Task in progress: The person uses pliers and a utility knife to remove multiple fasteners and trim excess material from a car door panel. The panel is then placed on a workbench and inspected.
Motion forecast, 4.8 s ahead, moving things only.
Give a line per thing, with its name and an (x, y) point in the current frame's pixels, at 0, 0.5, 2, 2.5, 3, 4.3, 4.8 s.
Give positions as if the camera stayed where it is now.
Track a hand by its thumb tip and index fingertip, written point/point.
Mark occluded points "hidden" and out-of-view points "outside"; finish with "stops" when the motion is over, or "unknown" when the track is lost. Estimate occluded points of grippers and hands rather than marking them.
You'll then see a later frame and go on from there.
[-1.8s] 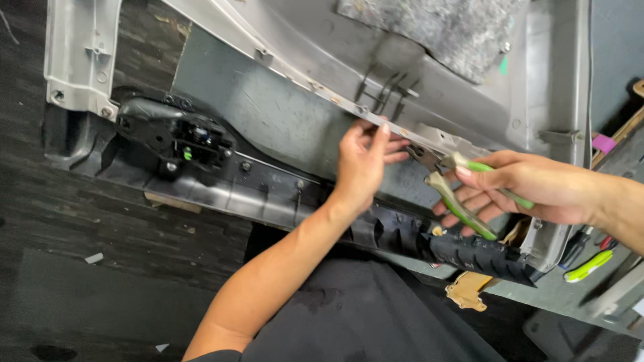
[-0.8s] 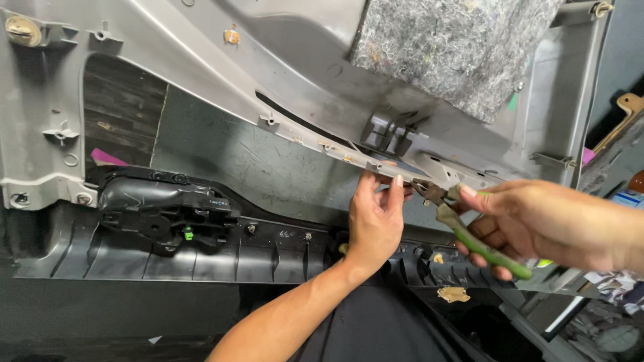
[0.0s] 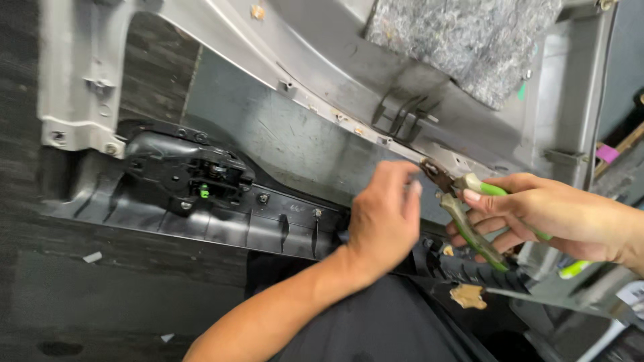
green-handled pliers: (468, 204) (482, 207) (486, 203) (520, 186) (509, 185) (531, 219) (502, 201)
gray and black car door panel: (385, 139) (385, 139) (383, 127) (381, 119) (379, 131) (392, 134) (396, 132)
left hand: (415, 185)/(413, 165) (445, 203)/(470, 160) (406, 157)/(415, 160) (415, 147)/(421, 148) (420, 158)/(414, 154) (423, 178)/(431, 167) (420, 173)/(426, 159)
right hand: (464, 191)/(459, 209) (489, 289)/(511, 171) (495, 196)/(595, 214) (512, 185)/(611, 188) (506, 183)/(601, 175) (504, 216)/(597, 241) (493, 192)/(587, 205)

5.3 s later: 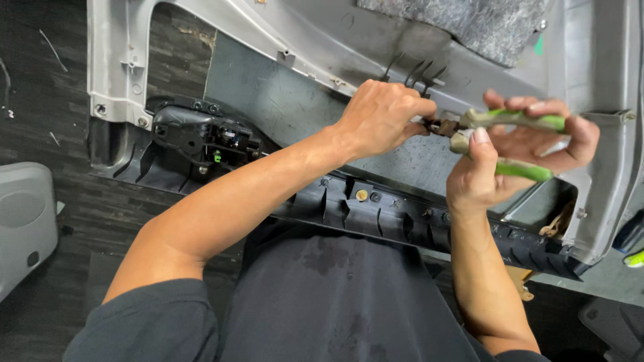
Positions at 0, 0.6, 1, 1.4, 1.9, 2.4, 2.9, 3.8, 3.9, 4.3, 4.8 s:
green-handled pliers: (488, 135) (559, 153) (513, 144) (499, 145) (488, 153) (533, 174) (625, 170) (613, 132) (614, 138) (607, 161) (617, 153)
gray and black car door panel: (384, 89) (378, 89) (396, 107) (405, 109) (393, 80) (394, 87) (414, 87) (400, 80) (403, 79) (402, 82) (411, 80)
left hand: (420, 132)/(425, 116) (425, 127)/(423, 123) (427, 136)/(425, 129) (434, 118)/(442, 106) (440, 118)/(432, 102) (460, 146)/(433, 127) (517, 150)/(513, 143) (521, 131)/(524, 130) stops
right hand: (478, 129)/(568, 125) (540, 138)/(637, 129) (540, 138)/(604, 121) (500, 167)/(520, 141) (481, 171)/(501, 144) (532, 195)/(497, 182) (629, 191)/(586, 184) (597, 134)/(613, 171) (598, 139)/(590, 165) (594, 163)/(581, 172) (614, 145)/(605, 176)

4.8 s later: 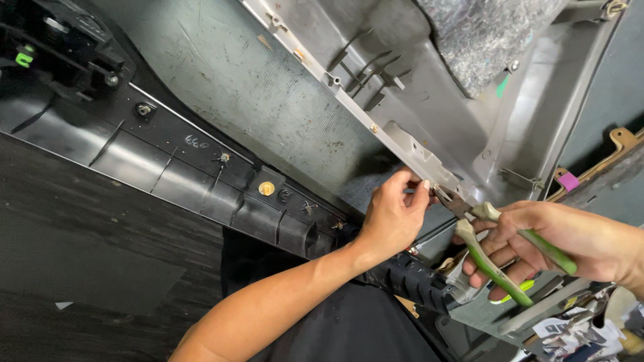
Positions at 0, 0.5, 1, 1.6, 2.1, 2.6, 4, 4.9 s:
green-handled pliers: (489, 233) (486, 226) (505, 282) (491, 234) (485, 238) (484, 239) (482, 252) (486, 277)
gray and black car door panel: (335, 81) (327, 85) (314, 86) (315, 84) (336, 82) (336, 85) (336, 82) (345, 69)
left hand: (426, 182)/(428, 180) (429, 182)/(426, 182) (421, 179)/(420, 179) (433, 207)/(427, 198) (433, 210)/(434, 206) (431, 206)/(432, 205) (431, 212)/(426, 208) (427, 190)/(434, 189)
right hand: (490, 225)/(473, 251) (474, 217)/(469, 250) (513, 293)/(497, 284) (492, 259)/(478, 234) (475, 257)/(474, 217) (473, 255)/(473, 214) (471, 265)/(465, 238) (492, 273)/(466, 265)

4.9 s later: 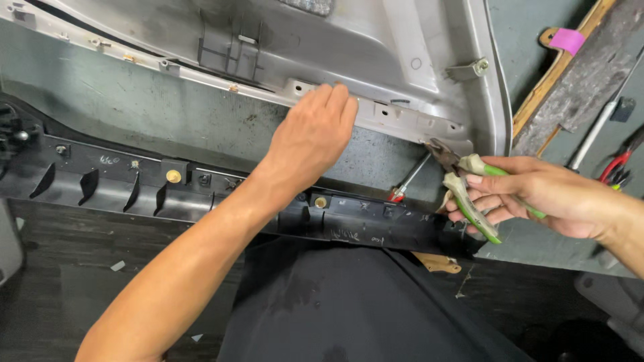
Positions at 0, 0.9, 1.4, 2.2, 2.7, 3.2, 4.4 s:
green-handled pliers: (471, 183) (475, 184) (528, 205) (470, 185) (475, 198) (474, 195) (539, 188)
gray and black car door panel: (167, 64) (185, 82) (190, 77) (174, 82) (175, 78) (177, 79) (167, 70)
left hand: (338, 125)/(340, 121) (419, 158)/(421, 151) (415, 163)/(414, 157) (417, 157)/(417, 150) (416, 157)/(416, 150) (416, 156)/(417, 147) (418, 160)/(422, 157)
right hand: (468, 176)/(450, 181) (469, 169)/(469, 195) (510, 189)/(512, 209) (469, 172)/(468, 195) (475, 188)/(471, 208) (473, 181)/(463, 199) (539, 196)/(526, 185)

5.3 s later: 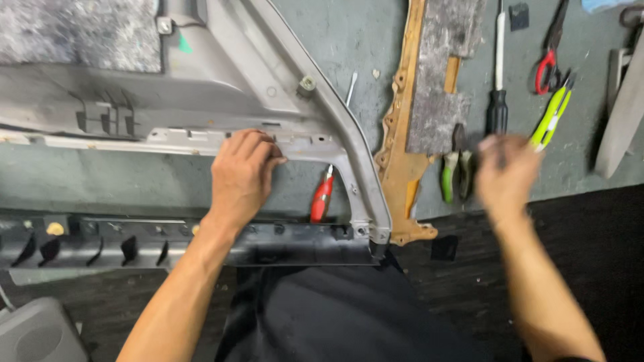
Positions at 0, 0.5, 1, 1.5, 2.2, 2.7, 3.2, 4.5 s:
neon yellow-green utility knife: (551, 116) (560, 123) (332, 146) (323, 141) (322, 142) (318, 147) (229, 167) (215, 178)
gray and black car door panel: (50, 139) (73, 122) (47, 166) (45, 146) (63, 165) (96, 159) (118, 173) (164, 160)
left hand: (283, 156)/(276, 150) (262, 142)/(271, 150) (295, 157)/(291, 143) (317, 155)/(304, 138) (312, 160)/(305, 145) (314, 160)/(306, 143) (222, 172)/(221, 152) (225, 163)/(212, 149)
right hand: (487, 143)/(494, 142) (522, 87)/(538, 77) (342, 157)/(333, 120) (347, 165)/(318, 147) (352, 155)/(310, 153) (344, 159)/(309, 152) (262, 159)/(240, 139) (248, 166)/(225, 154)

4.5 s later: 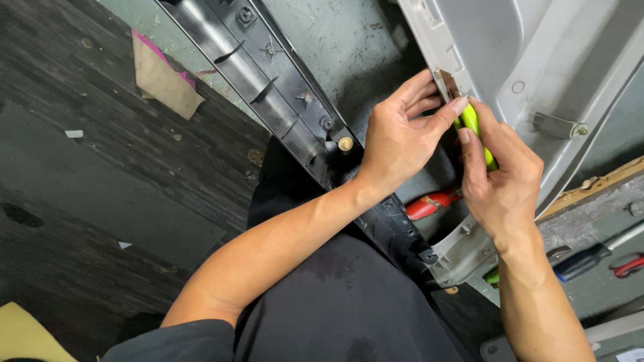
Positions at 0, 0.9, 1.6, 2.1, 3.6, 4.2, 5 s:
neon yellow-green utility knife: (470, 123) (471, 127) (466, 126) (467, 125) (512, 110) (507, 107) (524, 105)
gray and black car door panel: (408, 12) (409, 17) (405, 19) (406, 18) outside outside outside
left hand: (458, 106)/(450, 71) (459, 107)/(451, 71) (456, 108)/(447, 72) (457, 108)/(450, 73) (452, 118)/(445, 86) (444, 111)/(442, 86) (435, 92)/(439, 98)
right hand: (465, 134)/(473, 101) (464, 135)/(473, 106) (459, 135)/(468, 106) (461, 135)/(469, 109) (485, 128)/(485, 95) (476, 124)/(479, 94) (511, 113)/(531, 78)

